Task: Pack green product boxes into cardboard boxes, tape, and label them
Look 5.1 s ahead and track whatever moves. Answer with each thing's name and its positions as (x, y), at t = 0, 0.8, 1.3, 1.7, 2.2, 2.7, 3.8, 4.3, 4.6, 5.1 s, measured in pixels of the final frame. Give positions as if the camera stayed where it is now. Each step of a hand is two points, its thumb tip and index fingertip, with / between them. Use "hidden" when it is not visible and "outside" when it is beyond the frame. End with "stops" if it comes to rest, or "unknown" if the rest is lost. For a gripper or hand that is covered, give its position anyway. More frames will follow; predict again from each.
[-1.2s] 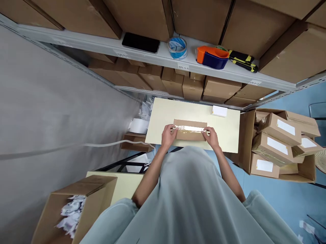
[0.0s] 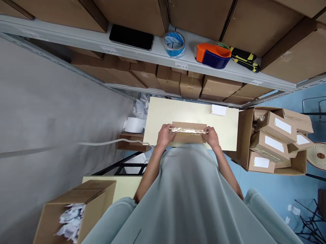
orange and blue tape dispenser: (213, 56) (213, 56) (213, 56) (213, 56) (213, 56) (210, 56) (197, 131) (191, 136) (188, 139) (189, 139)
left hand: (175, 132)/(175, 127) (178, 131)/(174, 126) (187, 132)/(178, 125) (186, 131)/(178, 124) (190, 122)/(182, 114) (206, 68)/(210, 48) (179, 132)/(181, 127) (172, 139)/(175, 136) (168, 145)/(172, 138) (171, 145)/(173, 143)
right hand: (203, 134)/(204, 132) (200, 133)/(204, 128) (190, 131)/(198, 120) (191, 131)/(196, 121) (194, 121)/(200, 111) (203, 61)/(215, 53) (194, 138)/(197, 133) (188, 144)/(193, 138) (186, 148)/(190, 140) (185, 148)/(190, 142)

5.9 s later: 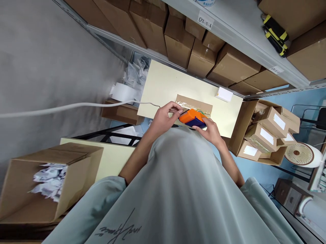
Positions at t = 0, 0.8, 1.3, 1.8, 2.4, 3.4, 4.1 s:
orange and blue tape dispenser: (193, 119) (202, 120) (197, 111) (197, 112) (197, 113) (229, 117) (228, 117)
left hand: (182, 110)/(181, 111) (171, 107)/(169, 108) (171, 104)/(170, 105) (175, 106)/(170, 99) (193, 120)/(187, 96) (190, 121)/(185, 96) (190, 120)/(183, 96)
right hand: (191, 126)/(196, 124) (200, 124)/(208, 124) (194, 116)/(203, 116) (192, 116)/(202, 116) (192, 117)/(203, 117) (231, 121)/(232, 122) (229, 121)/(230, 121)

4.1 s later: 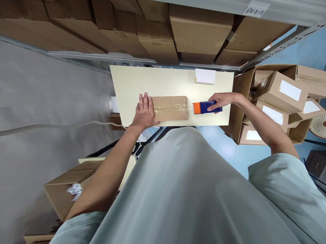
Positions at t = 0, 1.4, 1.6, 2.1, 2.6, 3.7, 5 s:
taped cardboard box: (169, 108) (160, 113) (160, 113) (160, 113) (163, 110) (165, 109) (168, 108)
orange and blue tape dispenser: (207, 107) outside outside outside stops
left hand: (168, 121)/(150, 96) (122, 7)/(126, 5) outside (127, 69)/(131, 68) (158, 120)/(157, 107) (159, 107)/(149, 102) (161, 118)/(144, 101)
right hand: (206, 114)/(212, 111) (162, 21)/(173, 9) outside (154, 10)/outside (159, 120)/(156, 109) (173, 108)/(183, 100) (178, 118)/(188, 102)

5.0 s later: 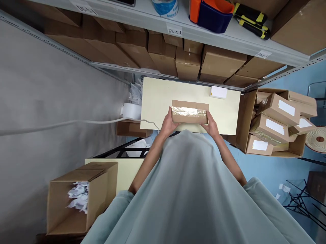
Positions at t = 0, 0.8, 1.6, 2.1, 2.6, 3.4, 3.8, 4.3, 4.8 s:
taped cardboard box: (190, 113) (192, 105) (192, 112) (193, 114) (190, 113) stops
white shipping label: hidden hidden hidden hidden (219, 92) (218, 93) (229, 88) (231, 95) (233, 106)
left hand: (183, 121)/(170, 106) (178, 122)/(173, 108) (184, 102)/(176, 95) (180, 100)/(175, 98) (210, 99)/(210, 91) (212, 94)/(213, 95) (223, 90)/(225, 80) (220, 98)/(222, 92) (218, 100)/(222, 92)
right hand: (198, 122)/(206, 109) (205, 125)/(210, 111) (205, 110)/(206, 107) (203, 105)/(204, 104) (219, 99)/(218, 97) (218, 98)/(219, 97) (228, 87)/(227, 88) (235, 96)/(234, 99) (238, 109)/(235, 111)

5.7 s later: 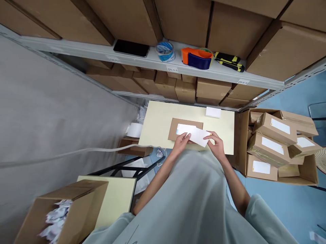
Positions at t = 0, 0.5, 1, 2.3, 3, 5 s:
white shipping label: (200, 137) (197, 134) (202, 133) (199, 140) (182, 134) (166, 123)
left hand: (193, 133)/(192, 136) (188, 138)/(186, 140) (189, 139)/(187, 142) (199, 145)/(198, 147) (173, 136)/(172, 138) (153, 114)/(164, 124)
right hand: (207, 139)/(203, 140) (204, 135)/(204, 134) (209, 133)/(209, 132) (200, 144)/(199, 145) (193, 135)/(193, 137) (162, 138)/(160, 140)

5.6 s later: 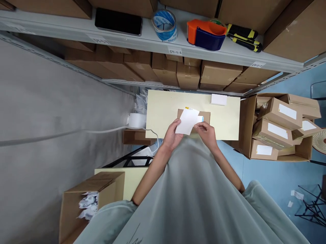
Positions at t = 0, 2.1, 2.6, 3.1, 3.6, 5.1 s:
taped cardboard box: (195, 119) (189, 115) stops
white shipping label: (187, 121) (197, 123) (193, 121) (191, 116) stops
left hand: (181, 120)/(181, 122) (184, 119)/(184, 118) (187, 120)/(187, 122) (186, 117)/(187, 119) (185, 117)/(187, 119) (190, 124)/(189, 115)
right hand: (194, 125)/(194, 127) (201, 123)/(204, 126) (198, 119)/(199, 122) (196, 114)/(197, 117) (197, 114)/(196, 117) (193, 120)/(195, 112)

